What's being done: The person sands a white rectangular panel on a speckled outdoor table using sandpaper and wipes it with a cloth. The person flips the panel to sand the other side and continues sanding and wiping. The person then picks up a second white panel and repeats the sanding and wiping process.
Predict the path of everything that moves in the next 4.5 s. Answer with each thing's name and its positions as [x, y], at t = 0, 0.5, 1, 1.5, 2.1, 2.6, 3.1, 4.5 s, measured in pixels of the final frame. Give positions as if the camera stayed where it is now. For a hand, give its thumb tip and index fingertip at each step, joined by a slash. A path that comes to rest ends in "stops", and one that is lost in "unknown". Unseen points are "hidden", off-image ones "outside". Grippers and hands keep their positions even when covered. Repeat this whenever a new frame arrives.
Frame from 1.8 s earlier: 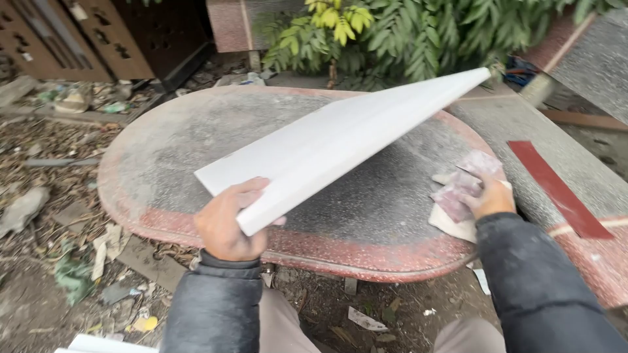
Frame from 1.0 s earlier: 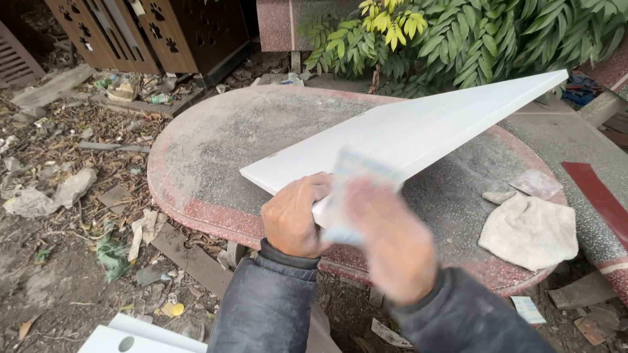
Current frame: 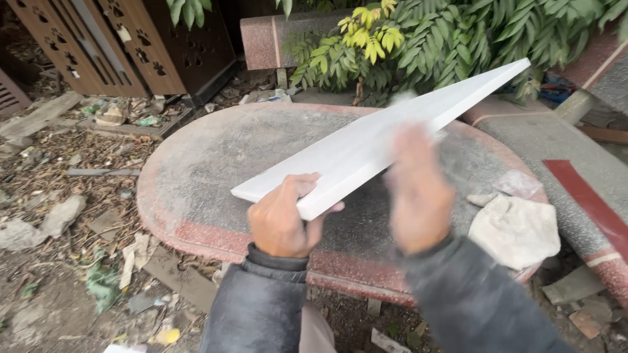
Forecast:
white panel with two hinge holes: [363, 145] [371, 145] [374, 156] [375, 163] [355, 203] [325, 236] [277, 230] [248, 219]
worn pink sandpaper piece: [402, 127] [415, 127] [513, 84] [513, 102] [517, 158] [494, 246] [390, 319] [389, 231]
left hand: [342, 198]/[316, 185] [343, 204]/[314, 192] [357, 229]/[324, 210] [349, 262]/[319, 230] [276, 296]/[258, 263] [266, 349]/[261, 318] [217, 313]/[219, 303] [285, 292]/[260, 273]
right hand: [394, 163]/[407, 123] [426, 159]/[413, 148] [510, 99]/[498, 127] [509, 137]/[506, 130] [524, 167]/[511, 156] [503, 264]/[495, 254] [398, 336]/[375, 309] [391, 248]/[388, 255]

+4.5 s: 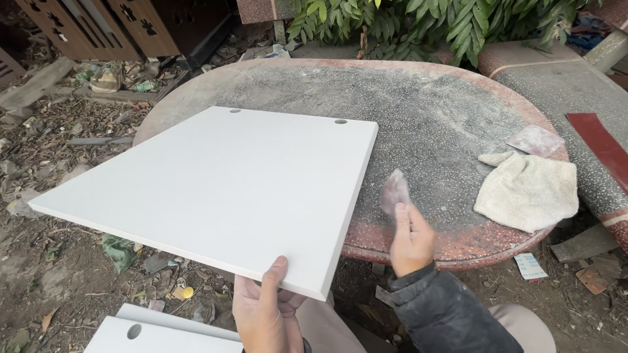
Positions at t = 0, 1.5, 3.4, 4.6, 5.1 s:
white panel with two hinge holes: [240, 186] [249, 186] [260, 164] hidden [259, 160]
worn pink sandpaper piece: [394, 193] [324, 178] [366, 60] [345, 184] [362, 82]
left hand: [282, 261]/[257, 241] [279, 259]/[291, 240] [312, 247]/[349, 242] unknown
right hand: [396, 211]/[393, 219] [351, 209]/[331, 192] [370, 64]/[375, 84] [370, 230]/[350, 195] [363, 83]/[384, 110]

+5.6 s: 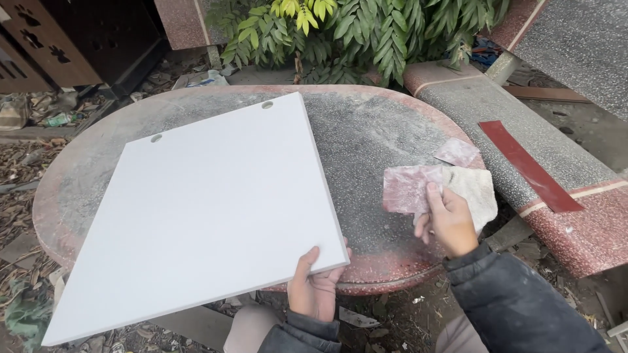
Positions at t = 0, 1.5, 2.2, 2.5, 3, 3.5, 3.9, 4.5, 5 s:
white panel with two hinge holes: [206, 206] [229, 194] stops
worn pink sandpaper piece: [412, 188] [397, 178] stops
cream wiping cloth: [475, 193] [173, 321] [97, 273] [331, 219] [333, 230] [311, 257] [169, 262] [324, 212] [257, 117]
left hand: [315, 249]/[319, 234] [141, 304]/[131, 286] [159, 259]/[131, 264] [331, 250]/[337, 216] [328, 263]/[349, 229] [302, 296]/[326, 251] [214, 283]/[216, 247] [315, 240]/[350, 225] [277, 124]/[277, 111]
right hand: [428, 185]/[428, 208] [372, 238]/[368, 227] [382, 216]/[367, 201] [405, 215]/[381, 198] [409, 214]/[385, 199] [409, 214]/[387, 200] [409, 213]/[386, 200] [406, 212]/[383, 207] [422, 233]/[397, 227]

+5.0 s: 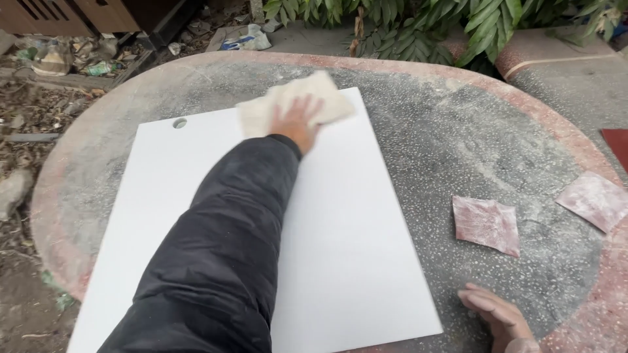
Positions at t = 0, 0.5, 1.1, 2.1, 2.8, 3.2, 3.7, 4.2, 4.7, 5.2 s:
white panel with two hinge holes: [289, 221] [289, 221] [289, 221] [289, 221] [289, 221] [289, 221] [289, 221] [289, 221] [265, 199] [260, 211]
cream wiping cloth: [294, 106] [137, 144] [200, 277] [293, 175] [379, 254] [414, 300] [522, 233] stops
left hand: [319, 121]/[322, 101] [183, 135]/[169, 117] [188, 336]/[226, 288] [343, 228]/[352, 196] [417, 308]/[406, 277] outside/[407, 324] outside outside [102, 338]/[131, 335] outside/[74, 346]
right hand: [523, 339]/[473, 301] [473, 338]/[464, 303] [529, 314]/[479, 295] [532, 327]/[488, 294] outside/[501, 334] outside/[496, 342] [533, 263]/[556, 231] outside/[453, 291] outside outside/[404, 291]

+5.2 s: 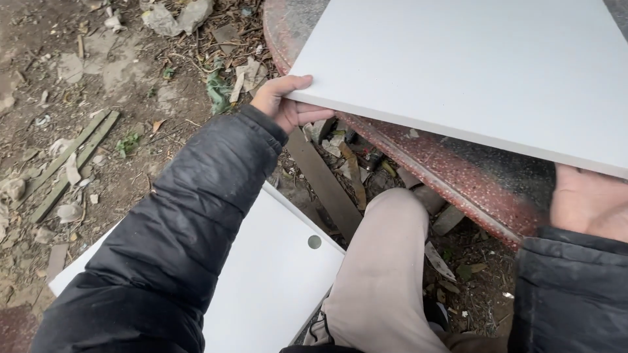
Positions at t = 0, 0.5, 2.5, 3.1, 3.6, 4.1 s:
white panel with two hinge holes: [466, 54] [354, 128] [207, 291] hidden hidden hidden
left hand: [311, 81]/[319, 77] [222, 322]/[228, 268] outside [393, 306]/[416, 300] unknown
right hand: outside/[626, 114] [547, 169]/[522, 110] [298, 296]/[295, 297] outside outside outside

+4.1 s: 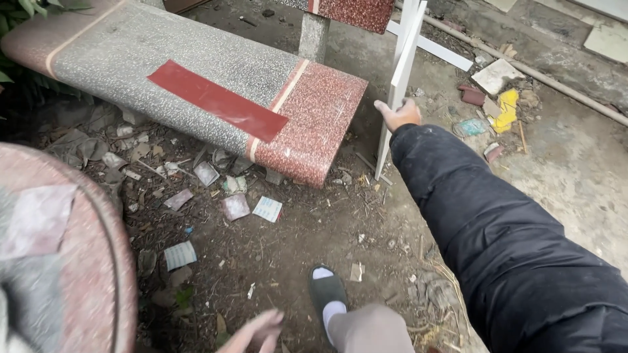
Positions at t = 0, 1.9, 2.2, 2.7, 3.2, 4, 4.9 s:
plain white panel with yellowish edge: [400, 83] outside outside outside outside outside outside
right hand: [377, 101]/[404, 100] [143, 306]/[172, 284] outside outside outside outside outside

